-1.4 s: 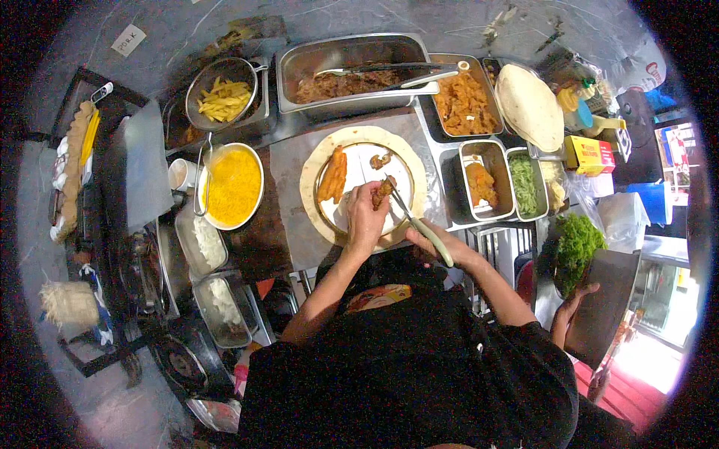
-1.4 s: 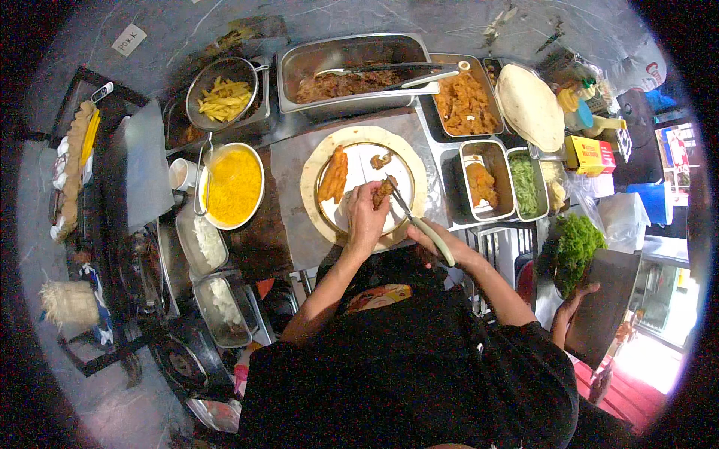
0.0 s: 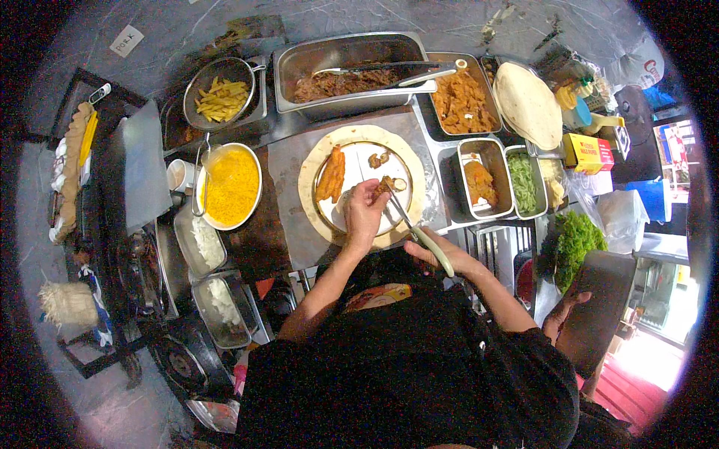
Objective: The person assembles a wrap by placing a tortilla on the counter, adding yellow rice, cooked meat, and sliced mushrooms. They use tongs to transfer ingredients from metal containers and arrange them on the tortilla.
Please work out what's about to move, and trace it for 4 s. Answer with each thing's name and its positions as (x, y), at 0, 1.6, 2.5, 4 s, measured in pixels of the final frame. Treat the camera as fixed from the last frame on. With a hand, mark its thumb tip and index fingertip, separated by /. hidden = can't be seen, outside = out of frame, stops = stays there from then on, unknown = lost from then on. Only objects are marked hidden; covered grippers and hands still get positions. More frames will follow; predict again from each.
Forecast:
kitchen scissors with pale green handles: (415, 230) (411, 233) (415, 221) (424, 210)
piece of browned cooked meat: (385, 184) (380, 198) (380, 186) hidden
left hand: (386, 194)/(376, 181) (386, 200)/(380, 190) (378, 191)/(375, 183) (160, 236)/(156, 237)
right hand: (404, 246)/(409, 240) (397, 244)/(402, 236) (401, 225)/(409, 238) (418, 225)/(427, 225)

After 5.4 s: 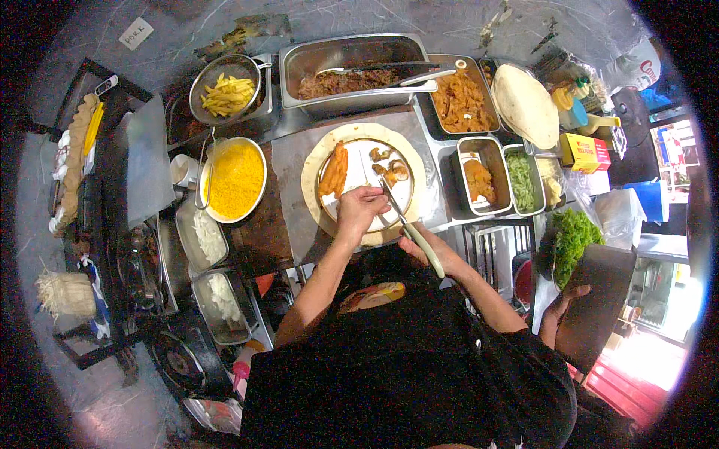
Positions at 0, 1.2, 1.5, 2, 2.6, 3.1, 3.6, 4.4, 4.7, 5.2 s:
kitchen scissors with pale green handles: (409, 228) (412, 234) (414, 231) (426, 222) (433, 206) (418, 207) (423, 205) stops
left hand: (385, 197)/(381, 191) (389, 202)/(384, 195) (387, 202)/(383, 194) (379, 188)/(373, 177) (163, 222)/(158, 216) (166, 239)/(161, 240) (162, 246)/(156, 249) (164, 237)/(161, 240) (159, 233)/(160, 237) (186, 205)/(184, 193)
right hand: (397, 244)/(402, 231) (402, 242)/(405, 237) (404, 241)/(412, 242) (419, 227)/(423, 241) (422, 214)/(430, 225) (416, 215)/(424, 224) stops

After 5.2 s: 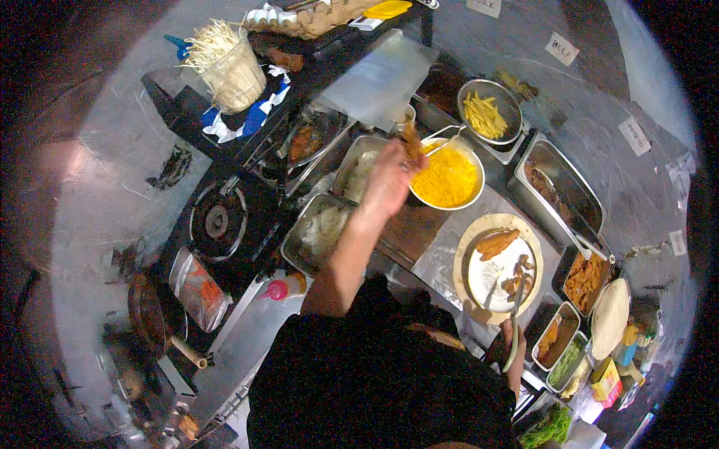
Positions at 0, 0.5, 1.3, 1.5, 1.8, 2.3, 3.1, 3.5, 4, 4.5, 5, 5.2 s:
kitchen scissors with pale green handles: (515, 322) (503, 334) (497, 334) (494, 337) (491, 338) (494, 333) stops
piece of browned cooked meat: (412, 146) (506, 255) (498, 294) (494, 299) (491, 299) (492, 301) (494, 291) (496, 291) (498, 285) (495, 288) (498, 293) (497, 286)
left hand: (405, 146)/(411, 137) (502, 264)/(503, 253) (494, 297)/(494, 292) (491, 299)/(491, 295) (488, 299)/(488, 295) (490, 299)/(491, 298) (494, 294)/(493, 289) (495, 297)/(495, 292) (495, 289)/(497, 278) (491, 294)/(490, 282) (495, 300)/(496, 287) (493, 290)/(496, 277)
right hand: (508, 322)/(503, 331) (490, 341)/(496, 332) (490, 334)/(488, 333) (487, 335)/(484, 341) (483, 336)/(482, 344) (487, 331)/(484, 333) (482, 333)/(486, 330) (485, 330)/(485, 332) (479, 338)/(485, 332) (482, 332)/(484, 333) (485, 329)/(487, 332) (481, 334)/(485, 332)

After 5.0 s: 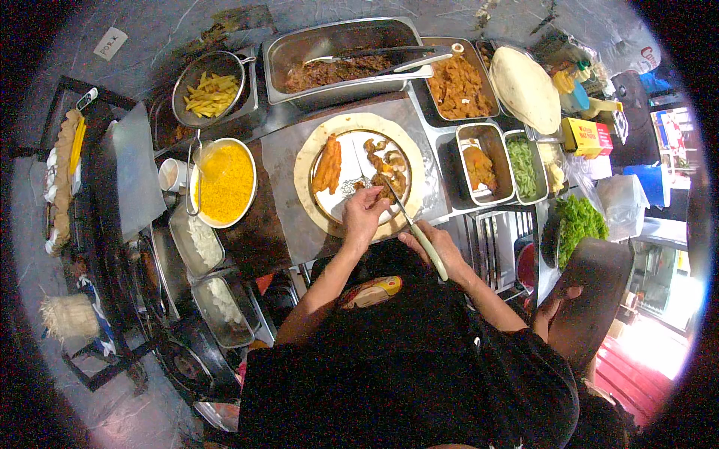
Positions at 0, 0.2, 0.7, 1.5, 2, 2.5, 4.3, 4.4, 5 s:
kitchen scissors with pale green handles: (415, 229) (412, 231) (406, 231) (421, 224) (450, 191) (447, 169) (447, 183) (439, 183) hidden
piece of browned cooked meat: (384, 193) (375, 189) (372, 191) (374, 182) hidden hidden hidden hidden hidden
left hand: (387, 201)/(379, 189) (375, 197)/(368, 183) (377, 199)/(369, 188) (357, 187)/(353, 173) (353, 177)/(354, 168) (379, 173)/(377, 143) (421, 20)/(416, 5) (369, 64)/(367, 48) (313, 204)/(308, 194)
right hand: (399, 239)/(411, 232) (400, 247)/(410, 234) (395, 248)/(405, 234) (414, 244)/(421, 229) (459, 211)/(464, 181) (477, 177)/(463, 153) (441, 152)/(438, 140) (430, 154)/(428, 143) (398, 161)/(398, 153)

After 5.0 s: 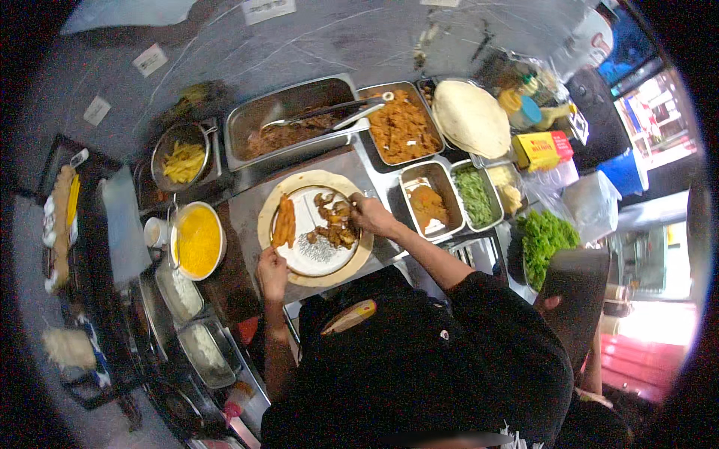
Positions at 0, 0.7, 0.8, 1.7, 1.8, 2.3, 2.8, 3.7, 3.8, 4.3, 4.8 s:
white gold-rimmed plate with tree pattern: (316, 231) (330, 236) (342, 234) (407, 171) (406, 170) (407, 176) (405, 177) (416, 160) (415, 160) (403, 174) (413, 175)
stack of flour tortillas: (471, 118) (471, 118) (471, 118) (471, 118) (471, 118) (463, 124) (466, 118) (485, 137) (490, 138) (491, 140) (503, 134)
left hand: (279, 258)/(274, 249) (277, 245)/(277, 230) (285, 240)/(287, 224) (354, 179)/(353, 163) (350, 178)/(351, 163) (355, 183)/(353, 170) (354, 184)/(353, 172) (366, 165)/(365, 154) (365, 166)/(364, 154) (354, 183)/(353, 169) (356, 193)/(350, 175)
right hand: (350, 211)/(351, 204) (381, 227)/(379, 216) (393, 230)/(391, 218) (473, 161)/(468, 170) (487, 156)/(488, 167) (495, 127)/(502, 132) (498, 108)/(503, 112) (507, 136)/(516, 135) (476, 132)/(489, 130) (451, 136)/(459, 132) (472, 117)/(477, 118)

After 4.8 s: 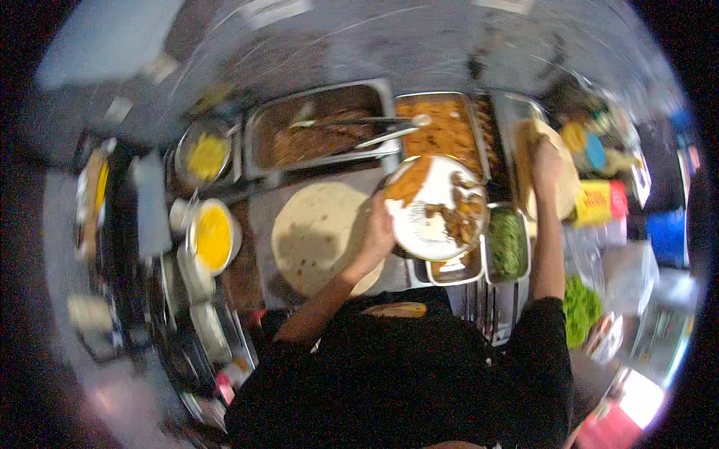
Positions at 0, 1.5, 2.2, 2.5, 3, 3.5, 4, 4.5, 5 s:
white gold-rimmed plate with tree pattern: (435, 207) (204, 371) (189, 340) (188, 354) (163, 367) stops
stack of flour tortillas: (547, 168) (464, 263) stops
clear plastic tub of enoki mushrooms: (87, 324) (87, 324) (87, 324) (87, 324) (87, 324) (87, 324) (78, 284) (95, 283) (90, 301)
blue and white cloth: hidden (121, 303) (121, 303) (121, 303) (121, 303) (121, 303) (123, 288) (156, 336) (140, 318)
left hand: (375, 215)/(372, 194) (228, 398)/(222, 395) (198, 357)/(201, 363) (203, 360)/(199, 363) (234, 332)/(228, 328) (187, 309)/(174, 304) (138, 281)/(137, 282) (136, 329)/(137, 326) (145, 328)/(152, 270)
right hand: (518, 142)/(524, 143) (296, 295)/(293, 282) (299, 280)/(292, 274) (291, 289)/(291, 275) (292, 289)/(292, 275) (130, 272)/(120, 257) (85, 259)/(81, 241) (104, 266)/(95, 253) (172, 322)/(159, 286)

